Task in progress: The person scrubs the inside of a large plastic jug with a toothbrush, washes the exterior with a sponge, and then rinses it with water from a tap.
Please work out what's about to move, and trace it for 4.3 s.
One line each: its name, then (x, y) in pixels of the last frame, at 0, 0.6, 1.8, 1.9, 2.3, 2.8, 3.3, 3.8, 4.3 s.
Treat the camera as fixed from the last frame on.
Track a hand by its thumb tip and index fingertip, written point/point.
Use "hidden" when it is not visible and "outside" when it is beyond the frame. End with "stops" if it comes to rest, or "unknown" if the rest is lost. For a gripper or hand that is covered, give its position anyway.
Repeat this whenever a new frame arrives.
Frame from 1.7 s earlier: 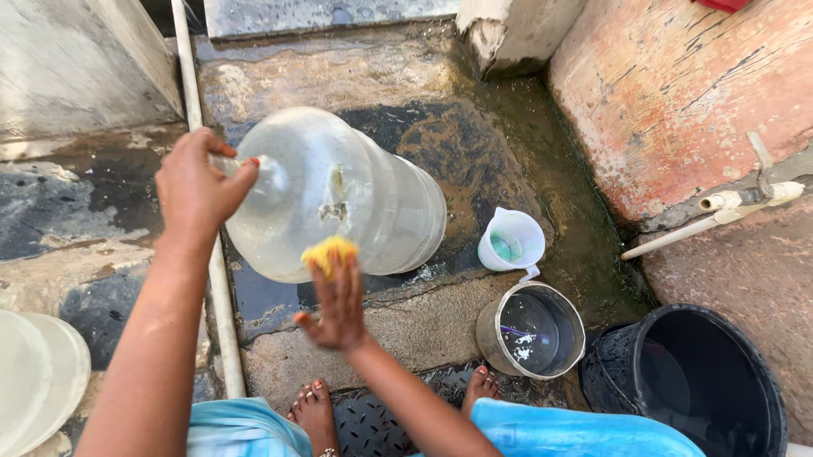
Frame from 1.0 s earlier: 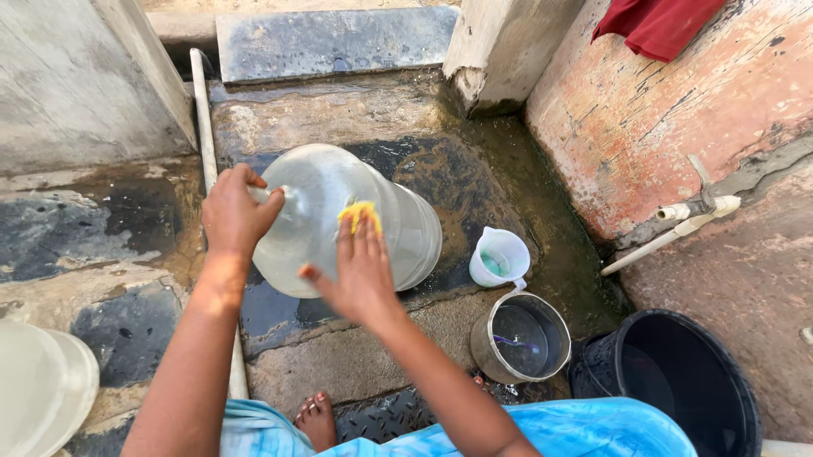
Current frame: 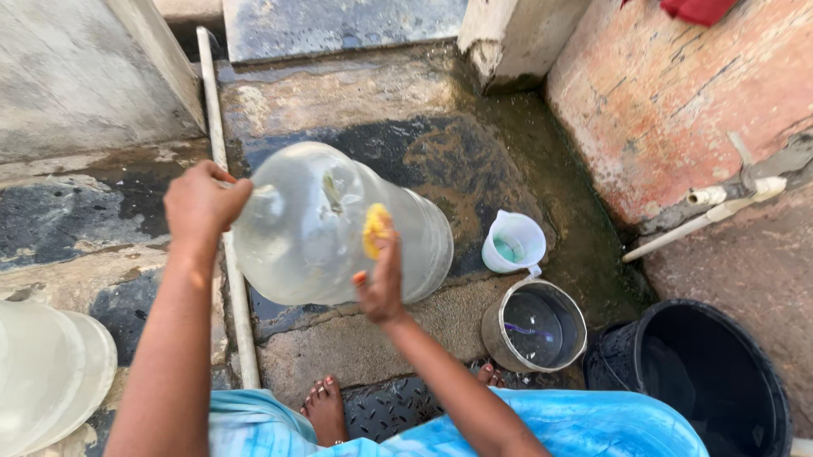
large clear plastic water jug: (337, 228) (324, 222) (296, 224) (294, 225) (301, 233) (305, 233) (322, 233) (346, 229) (342, 231)
yellow sponge: (376, 230) (382, 211) (435, 222) (435, 221) (437, 217) (440, 211) (384, 219) (380, 193) (366, 168)
left hand: (242, 184)/(231, 184) (218, 182)/(199, 186) (174, 192)/(162, 196) (170, 193)/(156, 199) (175, 196)/(156, 203) (180, 200)/(165, 209) (214, 179)/(190, 179) (266, 180)/(227, 176) (276, 179)/(247, 175)
right hand: (357, 272)/(370, 219) (363, 253)/(379, 211) (445, 229)/(432, 223) (454, 234)/(426, 236) (462, 247)/(431, 241) (437, 222)/(438, 207) (374, 254)/(395, 216) (372, 245)/(384, 194) (374, 185)/(368, 156)

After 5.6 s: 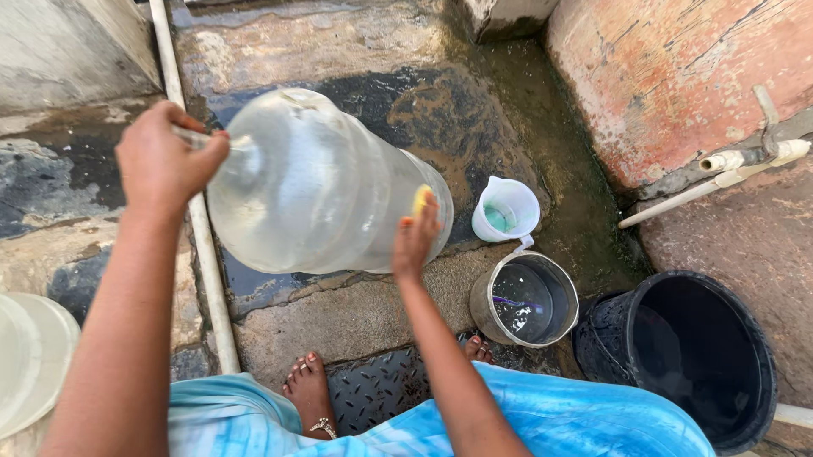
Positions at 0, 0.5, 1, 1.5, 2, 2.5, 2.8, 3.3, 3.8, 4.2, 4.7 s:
large clear plastic water jug: (324, 188) (324, 186) (311, 188) (306, 193) (322, 194) (316, 186) (321, 186) (312, 192) (300, 211) (286, 207) (269, 202)
yellow sponge: (423, 201) (371, 182) (350, 206) (415, 217) (456, 224) (358, 181) (429, 213) (425, 209) (442, 235) (424, 231) (380, 248)
left hand: (222, 141)/(199, 139) (209, 141)/(189, 139) (181, 154)/(157, 150) (173, 158)/(152, 158) (195, 156)/(166, 161) (191, 148)/(162, 156) (192, 154)/(165, 159) (182, 164)/(162, 170) (161, 164)/(117, 176) (257, 149)/(242, 133) (350, 175)/(337, 153)
right hand: (402, 221)/(427, 193) (353, 230)/(380, 180) (325, 254)/(354, 205) (470, 216)/(435, 218) (484, 221)/(453, 212) (344, 244)/(365, 189) (392, 239)/(430, 209) (388, 236)/(423, 207) (422, 228)/(431, 231) (396, 230)/(417, 224) (350, 274)/(384, 238)

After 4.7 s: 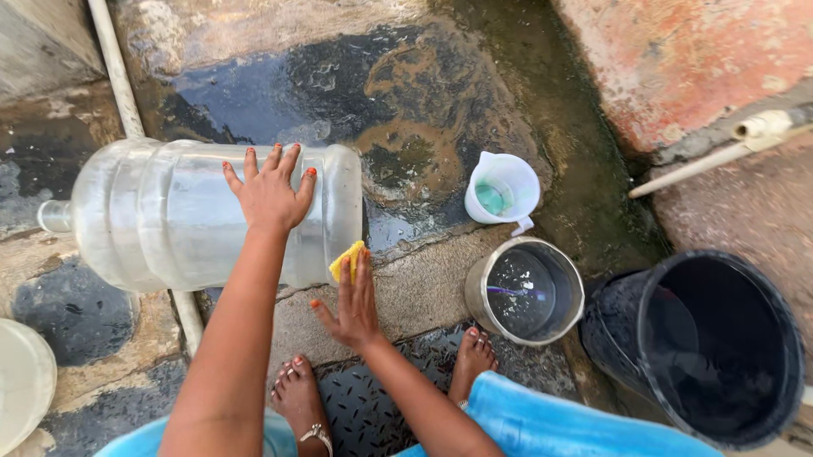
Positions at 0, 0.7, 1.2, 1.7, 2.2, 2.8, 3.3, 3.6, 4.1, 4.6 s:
large clear plastic water jug: (216, 213) (216, 204) (209, 198) (214, 195) (216, 200) (223, 192) (238, 242) (246, 251) (248, 262) (258, 225)
yellow sponge: (348, 261) (365, 250) hidden hidden hidden (342, 194) (337, 192) (365, 200) (357, 229) (349, 260)
left hand: (311, 173)/(295, 146) (302, 148)/(293, 133) (302, 149)/(294, 134) (305, 150)/(296, 135) (304, 151)/(296, 136) (310, 148)/(309, 133) (317, 177)/(303, 158) (256, 212)/(231, 195) (313, 235)/(305, 200) (336, 194)/(323, 164)
right hand: (316, 293)/(353, 250) (390, 242)/(368, 230) (390, 229)/(362, 220) (388, 226)/(360, 213) (380, 231)/(362, 226) (337, 237)/(337, 200) (316, 224)/(322, 187) (337, 234)/(363, 193) (350, 232)/(392, 246) (322, 290)/(340, 250)

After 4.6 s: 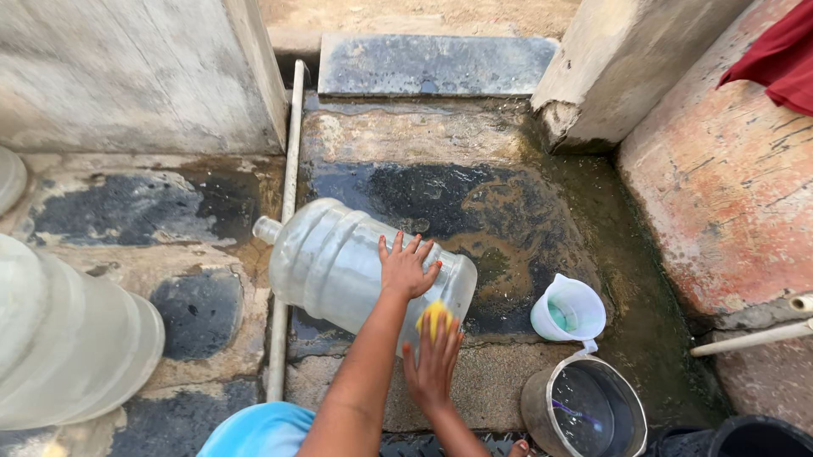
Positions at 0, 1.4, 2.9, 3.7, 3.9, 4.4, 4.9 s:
large clear plastic water jug: (368, 273) (367, 259) (383, 296) (408, 322) (409, 322) (418, 317) (409, 308)
yellow sponge: (436, 319) (463, 254) (468, 273) (450, 271) (364, 280) (416, 298) (530, 318)
left hand: (437, 264)/(429, 240) (442, 245)/(436, 231) (437, 252)/(427, 244) (349, 290)/(344, 276) (329, 284)/(340, 274) (340, 274)/(345, 265) (337, 289)/(308, 277)
right hand: (408, 337)/(431, 309) (468, 274)/(466, 260) (445, 292)/(463, 266) (411, 280)/(437, 265) (344, 306)/(356, 282) (378, 333)/(411, 295) (502, 315)/(534, 306)

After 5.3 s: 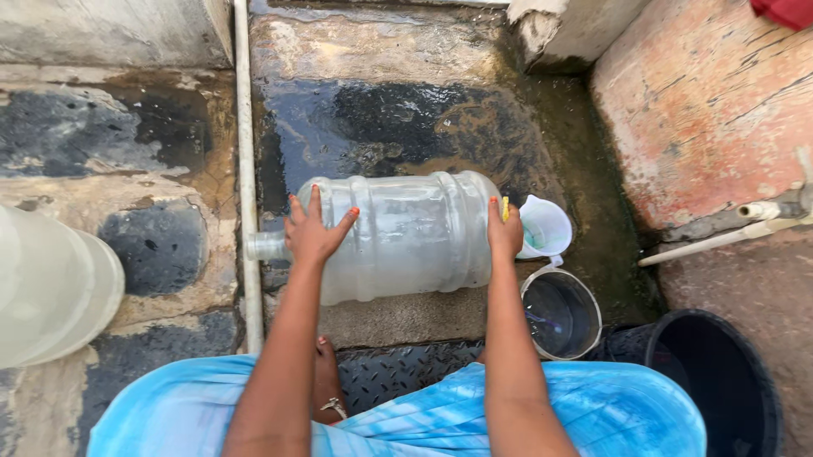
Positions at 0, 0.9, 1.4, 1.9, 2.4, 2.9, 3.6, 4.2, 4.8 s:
large clear plastic water jug: (391, 237) (401, 232) (398, 232) (396, 233) (397, 233) (395, 228) (392, 230) (395, 226) (398, 219)
yellow sponge: (504, 209) (408, 184) (442, 189) (477, 195) (414, 205) (510, 227) (363, 222) (333, 173) (475, 183)
left hand: (353, 214)/(311, 187) (340, 202)/(322, 183) (335, 206)/(319, 184) (338, 203)/(321, 183) (330, 197)/(315, 180) (324, 211)/(286, 207) (326, 204)/(286, 209) (320, 200)/(289, 201) (321, 193)/(291, 195)
right hand: (489, 199)/(507, 204) (382, 208)/(404, 187) (372, 165)/(390, 176) (442, 213)/(476, 186) (388, 240)/(416, 202) (488, 216)/(504, 222) (371, 233)/(364, 216) (330, 180)/(333, 178) (439, 201)/(470, 178)

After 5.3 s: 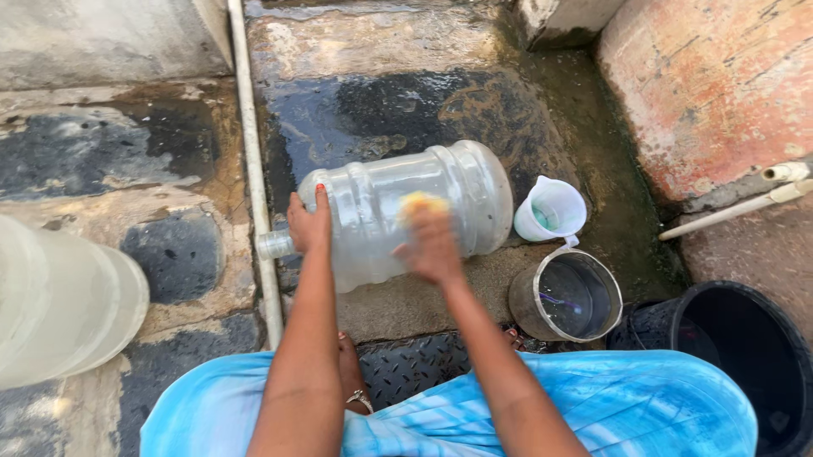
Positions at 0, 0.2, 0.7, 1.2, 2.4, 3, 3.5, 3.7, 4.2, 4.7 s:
yellow sponge: (423, 207) (512, 193) (504, 177) (429, 191) (510, 205) (416, 189) (353, 245) (489, 205) (509, 211) (350, 221)
left hand: (320, 189)/(294, 193) (291, 196)/(282, 190) (316, 200)/(286, 210) (322, 199)/(292, 211) (316, 211)/(284, 210) (322, 196)/(292, 187) (326, 193)/(295, 184) (321, 190)/(295, 179) (307, 209)/(281, 209) (326, 202)/(286, 205)
right hand: (399, 245)/(416, 207) (480, 208)/(503, 191) (467, 180)/(506, 172) (398, 227)/(431, 187) (495, 195)/(499, 210) (387, 235)/(415, 192) (343, 302)/(354, 248) (450, 238)/(483, 210) (491, 197)/(506, 216) (339, 267)/(348, 219)

